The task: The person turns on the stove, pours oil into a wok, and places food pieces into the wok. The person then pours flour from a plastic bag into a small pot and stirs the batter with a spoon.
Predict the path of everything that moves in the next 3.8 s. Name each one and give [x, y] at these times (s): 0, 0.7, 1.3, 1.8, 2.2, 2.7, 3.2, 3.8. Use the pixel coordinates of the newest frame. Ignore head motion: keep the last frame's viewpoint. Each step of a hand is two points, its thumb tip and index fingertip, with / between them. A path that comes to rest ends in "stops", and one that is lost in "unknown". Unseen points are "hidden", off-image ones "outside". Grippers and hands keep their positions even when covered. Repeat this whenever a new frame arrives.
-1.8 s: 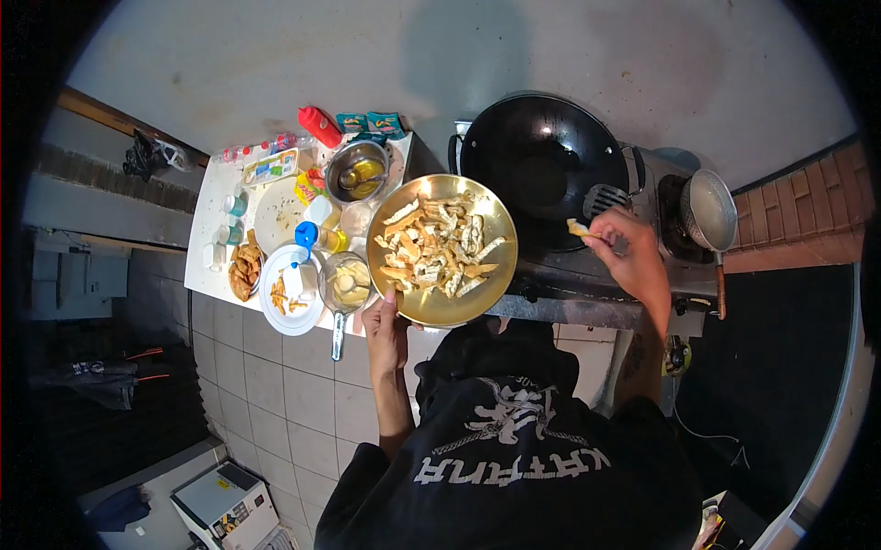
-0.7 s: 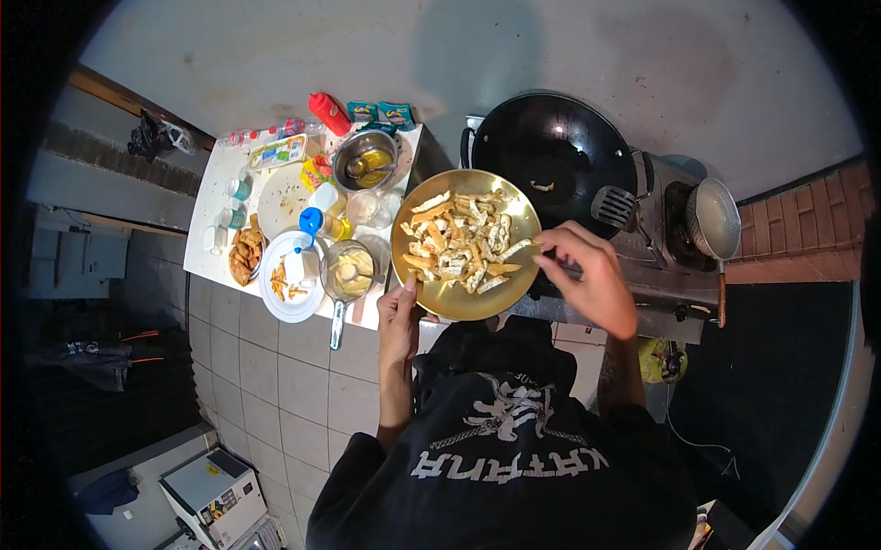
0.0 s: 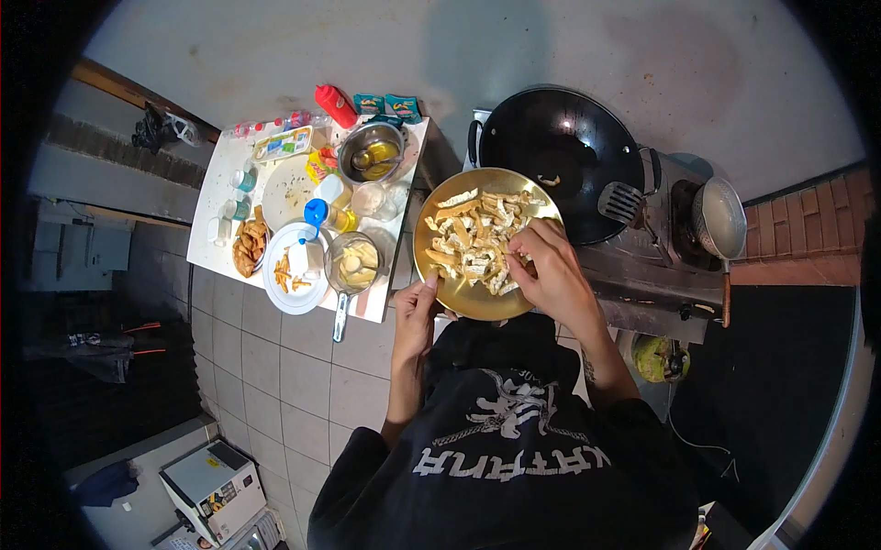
gold metal plate: [489, 243] [473, 236] [470, 225] [474, 221] [472, 222] [471, 222] [466, 218] [469, 215]
tofu strip: [511, 257] [571, 163] [560, 155] stops
tofu strip: [517, 235] [517, 235] [517, 235] [519, 229] [559, 181] [562, 160] [544, 153] [544, 153]
left hand: [429, 276]/[453, 283] [413, 271]/[438, 277] [408, 261]/[432, 269] [413, 254]/[436, 263] [411, 254]/[435, 263] [409, 255]/[432, 262] [405, 252]/[429, 259] [408, 248]/[431, 259]
right hand: [514, 258]/[519, 249] [575, 163]/[581, 160] [554, 195]/[559, 186] [537, 236]/[534, 221] [579, 192]/[586, 184] [576, 164]/[581, 161] [571, 162]/[577, 158] [520, 242]/[520, 219]

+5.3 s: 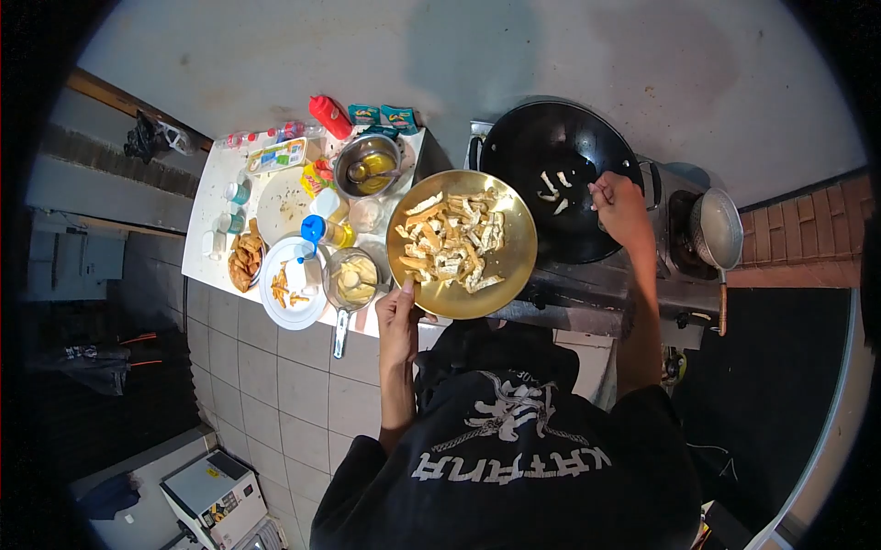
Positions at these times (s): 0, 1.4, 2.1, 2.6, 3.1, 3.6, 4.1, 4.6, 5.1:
gold metal plate: [461, 245] [467, 244] [465, 247] [463, 248] [477, 247] stops
tofu strip: [487, 282] [570, 196] [562, 176] [559, 185] [559, 185] [559, 185] [559, 185] [559, 185] hidden
small bunch of tofu strips: hidden hidden hidden [498, 243] [498, 243] [506, 245] [510, 251] [521, 251] [580, 169]
right hand: [591, 188]/[600, 193] [580, 208]/[587, 201] [569, 179]/[574, 166] [572, 171]/[574, 164] [519, 256]/[510, 243] [517, 256]/[505, 232] [520, 260]/[513, 241] [531, 256]/[527, 243] [588, 176]/[590, 172]

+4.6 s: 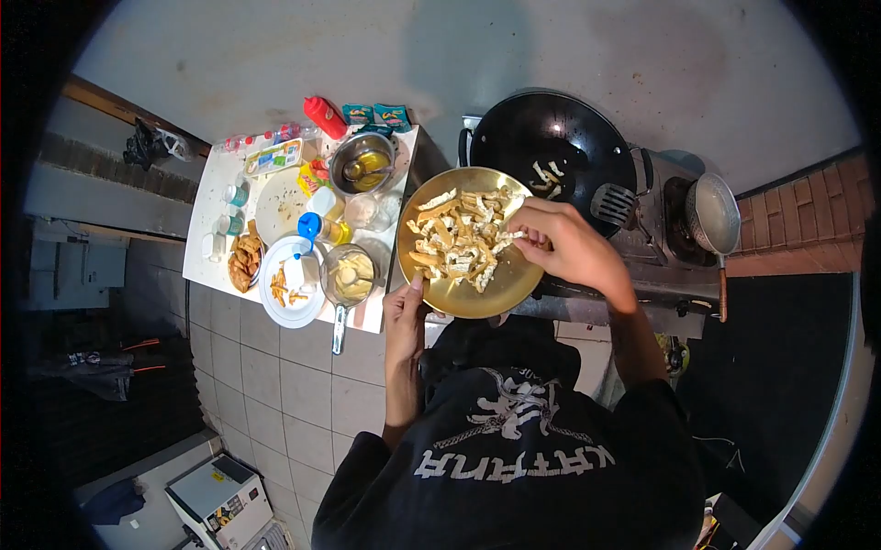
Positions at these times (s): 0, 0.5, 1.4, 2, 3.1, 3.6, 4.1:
gold metal plate: [472, 242] [467, 243] [455, 244] [457, 243] [461, 245] [481, 249] [589, 282]
small bunch of tofu strips: [511, 236] [566, 157] [577, 170] [570, 168] [562, 171] stops
left hand: [412, 276]/[437, 280] [407, 279]/[430, 281] [396, 282]/[420, 281] [399, 282]/[423, 284] [401, 283]/[424, 284] [412, 282]/[434, 286] [526, 294]/[538, 306]
right hand: [521, 243]/[517, 231] [575, 164]/[577, 161] [581, 169]/[586, 165] [576, 152]/[581, 149] [564, 141]/[566, 133] [604, 213]/[607, 228] [646, 289]/[637, 303]

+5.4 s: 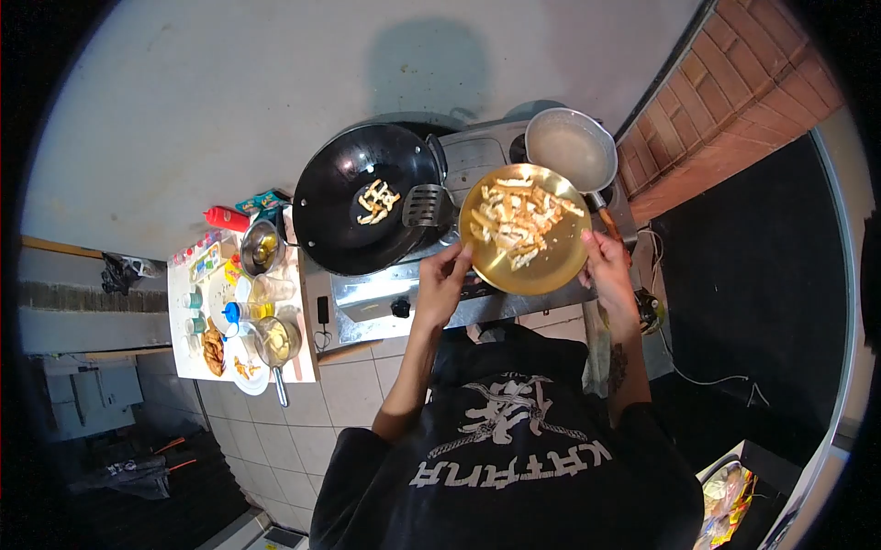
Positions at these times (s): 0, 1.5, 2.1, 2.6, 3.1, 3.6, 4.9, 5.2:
gold metal plate: [524, 230] [572, 150] stops
slotted spatula: [446, 210] [446, 210] [455, 211] [455, 204] [389, 197] [375, 191] [462, 214] [462, 208]
left hand: [472, 247]/[481, 244] [530, 151]/[521, 142] [408, 300]/[411, 275] [254, 270]/[250, 259] [269, 221]/[268, 222] [271, 216]/[271, 217] [263, 228]/[256, 222] [275, 269]/[272, 262]
right hand: [587, 230]/[573, 243] [621, 157]/[626, 150] [509, 231]/[507, 209] [499, 230]/[503, 219] [402, 205]/[408, 194] [375, 197]/[386, 186] [503, 238]/[504, 223] [499, 222]/[497, 208]

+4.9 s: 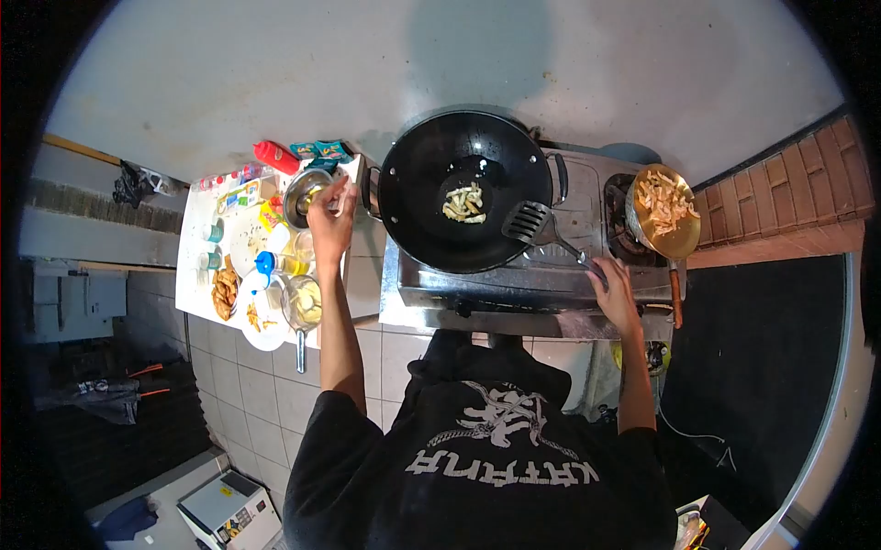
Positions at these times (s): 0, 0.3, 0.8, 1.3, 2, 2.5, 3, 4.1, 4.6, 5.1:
left hand: [354, 189]/[344, 179] [364, 241]/[359, 232] [338, 363]/[330, 347] [264, 484]/[261, 474] [252, 543]/[252, 539] outside outside outside outside outside
right hand: [591, 273]/[595, 260] [591, 257]/[593, 244] [445, 357]/[420, 341] [270, 467]/[262, 455] [233, 519]/[232, 517] outside outside outside outside outside

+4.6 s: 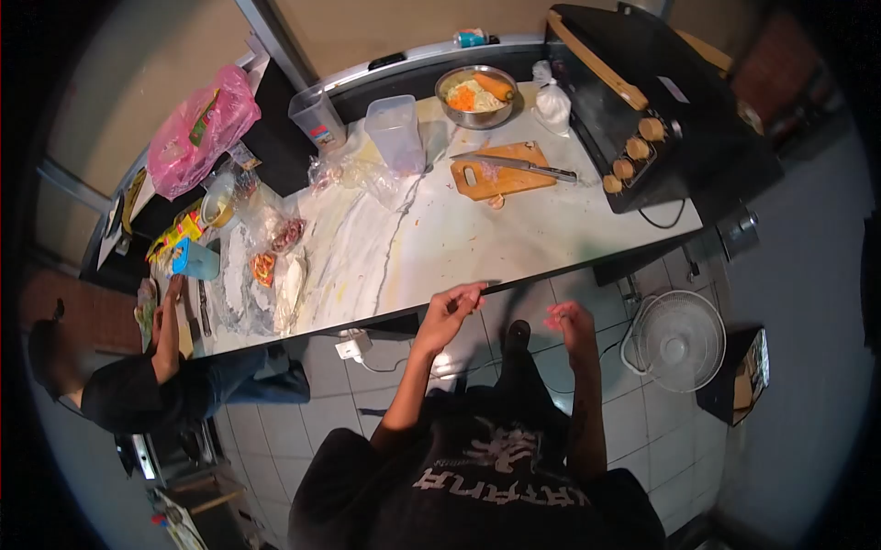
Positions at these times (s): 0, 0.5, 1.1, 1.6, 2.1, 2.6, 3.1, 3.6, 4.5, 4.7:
clear plastic container with chopped shallots: [396, 135] [396, 135] [396, 129] [424, 153] [422, 131] [425, 119] stops
clear plastic bag of flour: [259, 209] [259, 209] [259, 209] [259, 209] [259, 209] [259, 209] [259, 209] [257, 217] [228, 193] [250, 176]
left hand: [480, 295]/[487, 289] [469, 199]/[467, 193] [410, 111]/[363, 110] [424, 147]/[386, 132] [430, 125]/[412, 109] [368, 145]/[354, 144] [372, 163]/[364, 159] [247, 228]/[234, 235] [211, 208]/[205, 214] [221, 182]/[219, 185]
right hand: [563, 313]/[556, 314] [564, 214]/[565, 209] [545, 186]/[547, 183] [532, 160]/[529, 158] [541, 91]/[552, 78] [522, 99]/[526, 87] [489, 126]/[486, 120] [496, 143]/[494, 135] [494, 152]/[493, 148] [487, 162]/[485, 159]

